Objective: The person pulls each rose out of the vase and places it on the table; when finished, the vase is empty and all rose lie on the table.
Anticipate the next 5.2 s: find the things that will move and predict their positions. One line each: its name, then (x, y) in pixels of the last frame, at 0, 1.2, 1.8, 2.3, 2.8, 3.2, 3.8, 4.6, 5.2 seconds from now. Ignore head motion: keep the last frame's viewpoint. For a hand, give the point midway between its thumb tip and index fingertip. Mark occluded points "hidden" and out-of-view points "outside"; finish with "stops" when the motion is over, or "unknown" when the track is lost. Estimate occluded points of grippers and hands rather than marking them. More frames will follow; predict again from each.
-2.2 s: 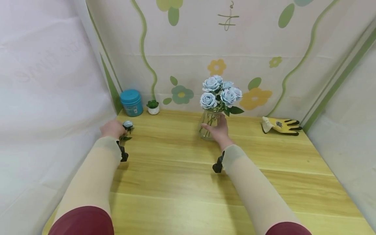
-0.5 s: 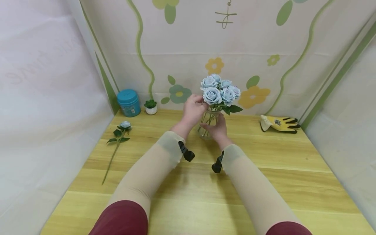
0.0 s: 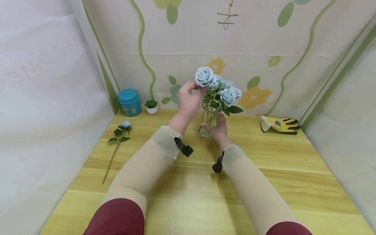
light blue rose: (204, 76) (147, 98) (144, 121) (143, 123) stops
light blue rose: (214, 83) (214, 83) (214, 83) (214, 83) (214, 83) (214, 83) (214, 83) (213, 85) (208, 62)
left hand: (207, 85) (142, 108) (139, 129) unknown

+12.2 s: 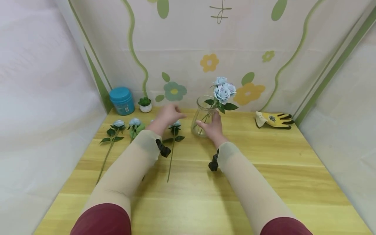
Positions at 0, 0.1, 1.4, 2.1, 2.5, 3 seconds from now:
light blue rose: (222, 93) (222, 93) (222, 93) (224, 92) (225, 80) (261, 30)
left hand: (183, 116) (190, 112) (207, 112) stops
right hand: (203, 113) (203, 113) (216, 112) (218, 100) (220, 87) (245, 50)

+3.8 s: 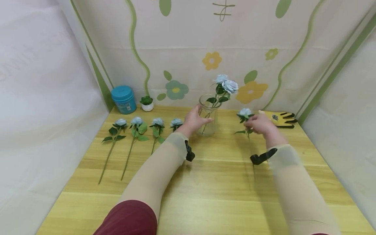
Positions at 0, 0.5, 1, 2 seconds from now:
light blue rose: (245, 114) (235, 125) stops
right hand: (246, 124) (235, 136) (244, 121) (223, 92)

